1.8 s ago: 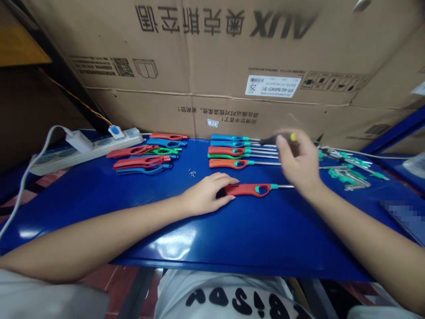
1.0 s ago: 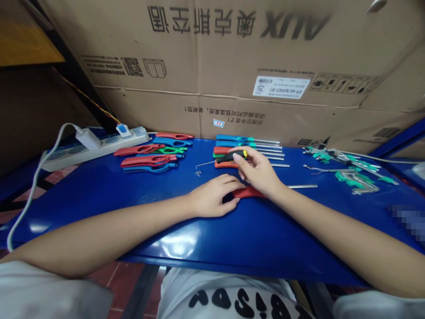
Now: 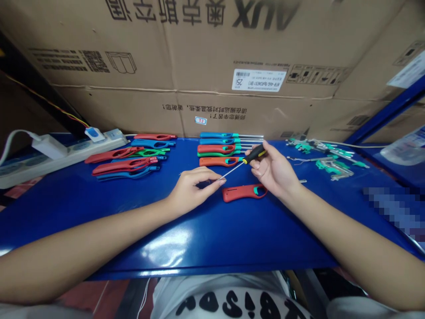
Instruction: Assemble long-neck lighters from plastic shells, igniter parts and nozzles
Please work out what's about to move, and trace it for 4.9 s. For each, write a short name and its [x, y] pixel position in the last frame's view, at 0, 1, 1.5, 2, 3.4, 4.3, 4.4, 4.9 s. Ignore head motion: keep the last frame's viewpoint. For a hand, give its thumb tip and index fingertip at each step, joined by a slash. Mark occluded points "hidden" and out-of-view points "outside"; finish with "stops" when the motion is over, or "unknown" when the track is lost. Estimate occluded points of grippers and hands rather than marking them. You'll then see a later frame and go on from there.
black and yellow screwdriver: [253, 155] [257, 156] [254, 158] [253, 159] [243, 163] [241, 161] [246, 162] [255, 166]
left hand: [224, 182]/[225, 183] [232, 202]/[235, 188] [227, 203]/[237, 190] [229, 205]/[236, 191] stops
right hand: [263, 136]/[255, 149] [244, 166]/[258, 136] [242, 169]/[252, 139] [242, 168]/[250, 140] [238, 179]/[239, 138] [245, 168]/[235, 142] [240, 172]/[238, 146] [246, 169]/[243, 148]

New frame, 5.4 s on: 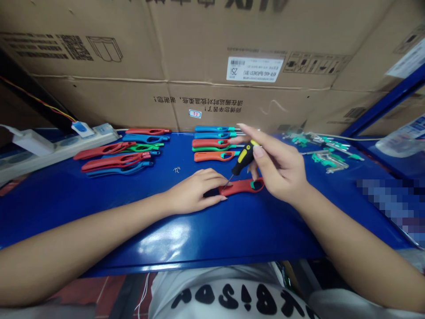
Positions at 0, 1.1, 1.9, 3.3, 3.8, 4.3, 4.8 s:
right hand: [257, 151]/[236, 129] [255, 151]/[236, 133] [256, 153]/[234, 132] [245, 160]/[226, 141] [240, 162]/[228, 147] [238, 165]/[225, 149] [248, 159]/[226, 135]

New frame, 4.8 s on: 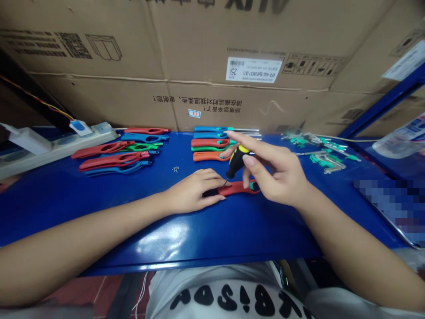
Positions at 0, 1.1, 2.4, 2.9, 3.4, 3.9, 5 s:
black and yellow screwdriver: [237, 159] [236, 161] [242, 162] [250, 164] [250, 163] [244, 159] [239, 164]
right hand: [247, 159]/[225, 135] [244, 156]/[222, 143] [234, 161]/[223, 150] [233, 167]/[221, 153] [230, 161]/[226, 154] [223, 168]/[219, 148] [238, 163]/[216, 147]

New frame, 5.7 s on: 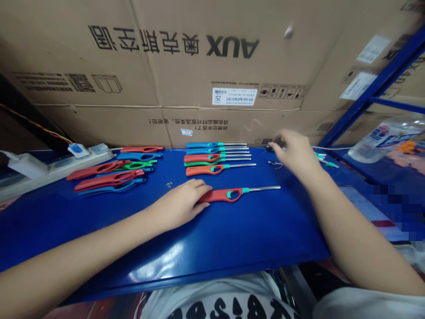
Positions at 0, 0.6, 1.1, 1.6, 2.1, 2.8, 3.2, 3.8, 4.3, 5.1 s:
black and yellow screwdriver: [275, 144] [268, 161] [267, 161] hidden hidden [269, 167] stops
red long-neck lighter: [222, 195] [205, 167] stops
red plastic shell half: [95, 170] [95, 170] [95, 170] hidden hidden hidden [204, 196] [224, 189] [231, 175] [238, 178]
red plastic shell half: hidden hidden hidden hidden hidden hidden [188, 188] [224, 193] [238, 195] [226, 187]
left hand: [207, 202]/[213, 192] [194, 169]/[195, 165] [195, 170]/[196, 165] [142, 157]/[133, 159] [129, 163]/[112, 165] [181, 178]/[186, 180] [217, 206]/[214, 209] [212, 198]/[216, 186] [212, 197]/[214, 182] [215, 206]/[225, 197]
right hand: [272, 143]/[270, 143] [267, 168]/[263, 162] [262, 163]/[262, 155] [260, 157]/[252, 149] [253, 161]/[248, 158] [233, 182]/[223, 173] [232, 205]/[220, 203] [242, 193]/[244, 193] [249, 167]/[248, 170] [249, 179]/[255, 185]

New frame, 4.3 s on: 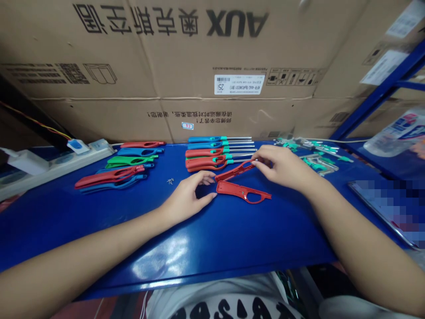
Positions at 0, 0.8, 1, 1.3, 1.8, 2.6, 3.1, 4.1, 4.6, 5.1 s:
red plastic shell half: [235, 171] [242, 174] [238, 211] [233, 200] [234, 199] [234, 199] [234, 199] [216, 196] stops
red plastic shell half: [242, 192] [230, 184] [231, 181] [217, 182] stops
igniter with white wires: [298, 158] [298, 158] [298, 158] [298, 158] [298, 158] [298, 158] [282, 157] [241, 153] [226, 181] [229, 183]
left hand: [215, 194]/[216, 178] [218, 204]/[228, 195] [216, 199]/[227, 193] [205, 180]/[211, 172] [196, 169]/[198, 160] [195, 168]/[197, 157] [218, 206]/[225, 189] [205, 208]/[210, 199] [210, 202]/[211, 196] [206, 193]/[209, 181]
right hand: [255, 163]/[253, 166] [255, 176]/[261, 181] [253, 199]/[263, 201] [246, 196]/[263, 194] [247, 166]/[240, 156] [247, 161]/[245, 157] unknown

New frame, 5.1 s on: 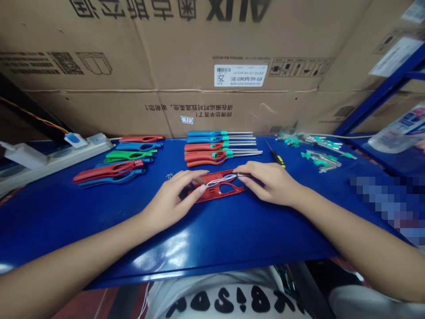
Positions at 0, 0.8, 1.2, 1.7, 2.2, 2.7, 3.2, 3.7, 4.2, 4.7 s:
igniter with white wires: [228, 178] [225, 192] [225, 195] [225, 195] [230, 196] [233, 191] [234, 192] [232, 194] [232, 195] [229, 201]
left hand: [204, 188]/[208, 176] [203, 192]/[212, 188] [203, 197]/[215, 190] [203, 197]/[214, 191] [206, 195]/[214, 191] [210, 192]/[217, 189] [211, 194]/[218, 193] [211, 193]/[217, 192] [211, 195]/[218, 193] [209, 208]/[221, 194]
right hand: [243, 180]/[232, 174] [237, 191]/[233, 190] [235, 195]/[230, 194] [236, 193]/[232, 194] [240, 199]/[237, 204] [242, 190]/[241, 188] [243, 191]/[242, 191] [242, 196]/[243, 195] [241, 197]/[244, 196] [237, 197]/[234, 192]

